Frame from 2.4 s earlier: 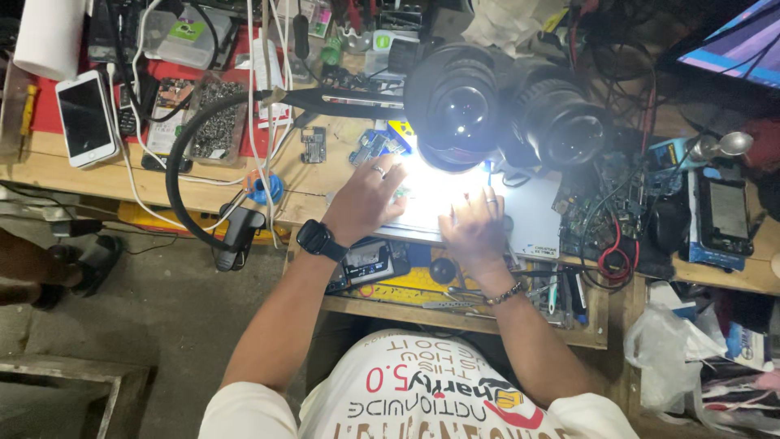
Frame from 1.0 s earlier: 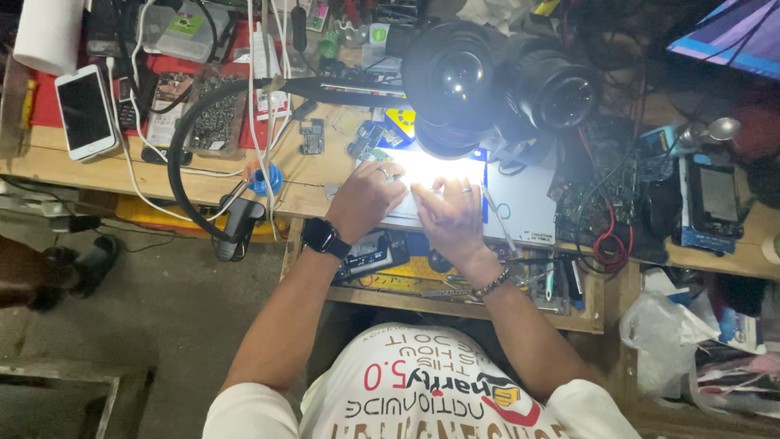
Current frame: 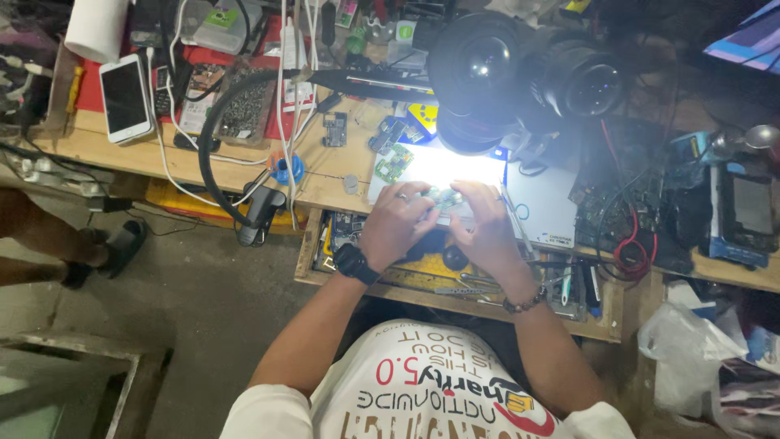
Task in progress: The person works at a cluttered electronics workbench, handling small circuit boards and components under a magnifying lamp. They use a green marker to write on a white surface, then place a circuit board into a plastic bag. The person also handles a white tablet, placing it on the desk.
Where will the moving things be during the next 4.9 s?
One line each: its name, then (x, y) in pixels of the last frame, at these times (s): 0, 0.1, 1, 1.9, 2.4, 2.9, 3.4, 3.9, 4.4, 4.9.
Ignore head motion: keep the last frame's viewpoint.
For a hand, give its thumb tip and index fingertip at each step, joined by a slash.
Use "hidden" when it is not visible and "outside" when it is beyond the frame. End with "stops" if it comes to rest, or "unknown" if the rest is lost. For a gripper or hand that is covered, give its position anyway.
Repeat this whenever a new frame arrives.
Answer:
green circuit board with metal shields: (445, 199) (449, 197) (526, 183) (522, 178) stops
translucent plastic bag: (685, 356) (685, 356) (685, 356) (685, 356) (685, 356) (692, 304) outside outside (554, 290) (475, 245)
white tablet: hidden hidden hidden hidden hidden hidden hidden (688, 340) (484, 280) (428, 246)
left hand: (433, 214)/(429, 204) (439, 208)/(437, 199) (448, 207)/(447, 197) (439, 223)/(447, 211) (421, 248)/(431, 235) (431, 256)/(441, 245) (430, 259)/(440, 247) (486, 305)/(487, 284) (454, 281)/(474, 270) (404, 251)/(423, 242)
right hand: (453, 215)/(455, 188) (456, 213)/(458, 188) (543, 203)/(549, 186) (594, 210)/(596, 201) (776, 314)/(774, 306) (649, 326)/(651, 328) outside outside (679, 287)/(669, 274) (553, 233)/(562, 221)

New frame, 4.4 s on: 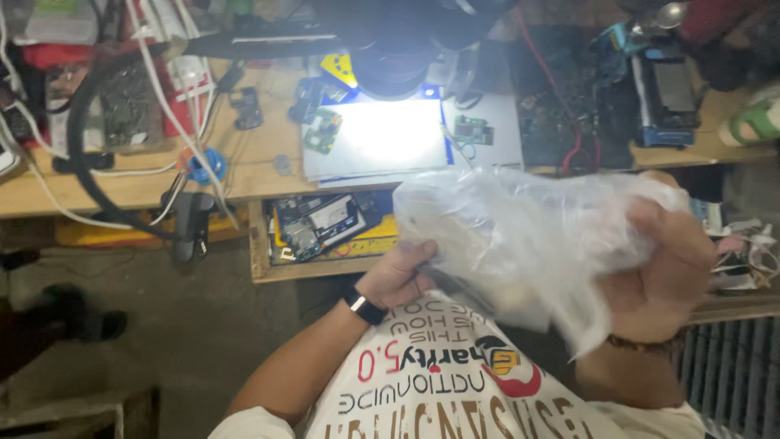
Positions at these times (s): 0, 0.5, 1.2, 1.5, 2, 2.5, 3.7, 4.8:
green circuit board with metal shields: (473, 130) (473, 130) (473, 130) (473, 130) (473, 130) (473, 130) (473, 130) (415, 190)
translucent plastic bag: (518, 244) (433, 208) (419, 210) (428, 225) (427, 220) (420, 232) (436, 266) (442, 286)
white tablet: (457, 238) (395, 214) (381, 216) (391, 228) (458, 217) (552, 173) (400, 196) (411, 204)
left hand: (428, 245)/(448, 229) (371, 225)/(390, 211) (357, 231)/(378, 223) (366, 245)/(382, 233) (386, 263)/(386, 240) (363, 263)/(358, 245) (381, 224)/(392, 228) (399, 233)/(406, 226)
right hand: (653, 205)/(641, 194) (521, 173)/(528, 159) (453, 254)/(450, 233) (448, 243)/(439, 223) (510, 220)/(510, 192) (603, 210)/(617, 184) (490, 150)/(498, 123) (427, 201)/(434, 155)

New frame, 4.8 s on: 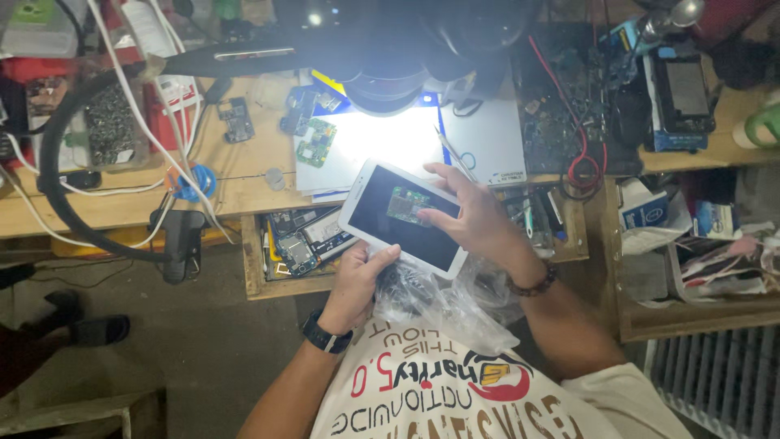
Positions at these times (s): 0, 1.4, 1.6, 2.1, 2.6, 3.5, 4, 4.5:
green circuit board with metal shields: (409, 205) (509, 136) (509, 136) (509, 136) (509, 136) hidden hidden hidden
translucent plastic bag: (439, 305) (417, 234) (412, 235) (398, 236) (386, 232) (402, 245) (405, 243) (414, 241)
white tablet: (406, 219) (496, 148) stops
black keypad phone: hidden (381, 236) (374, 239) (370, 249) (381, 268) (517, 144) (492, 147) (492, 147)
left hand: (394, 248)/(401, 240) (346, 222)/(362, 213) (339, 218)/(363, 209) (346, 223)/(365, 215) (337, 224)/(339, 214) (303, 237)/(341, 233) (307, 236)/(349, 227) (336, 241)/(352, 269)
right hand: (422, 216)/(428, 169) (535, 224)/(528, 223) (488, 267)/(472, 252) (412, 252)/(409, 223) (413, 285)/(402, 242) (527, 156)/(543, 145) (522, 243)/(515, 240) (392, 297)/(377, 265)

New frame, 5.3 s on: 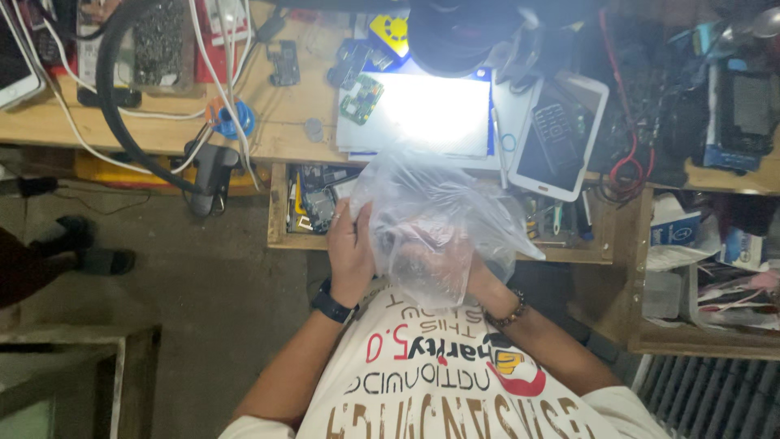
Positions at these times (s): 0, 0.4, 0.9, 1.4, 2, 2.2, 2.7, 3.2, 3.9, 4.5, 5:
translucent plastic bag: (433, 226) (428, 217) (426, 216) (425, 217) (431, 290) (445, 293) (447, 301) (462, 255) (519, 280) (685, 270) (721, 298)
small phone circuit board: hidden hidden hidden hidden (482, 127) (441, 115) stops
left hand: (364, 208)/(367, 207) (365, 190)/(371, 203) (351, 184)/(381, 188) (371, 193)/(375, 184) (364, 298)/(373, 274) (392, 345)/(395, 308) (391, 307)/(394, 283) (441, 265)/(446, 225) (449, 315)/(478, 285) (412, 213)/(421, 195) (422, 140)/(426, 111)
right hand: (412, 256)/(406, 235) (408, 246)/(394, 226) (399, 238)/(391, 210) (409, 238)/(391, 228) (476, 151)/(481, 132) (447, 123)/(439, 117) (479, 136)/(485, 122) (450, 254)/(454, 233) (492, 286)/(494, 268) (669, 270)/(685, 258) (503, 197)/(511, 184)

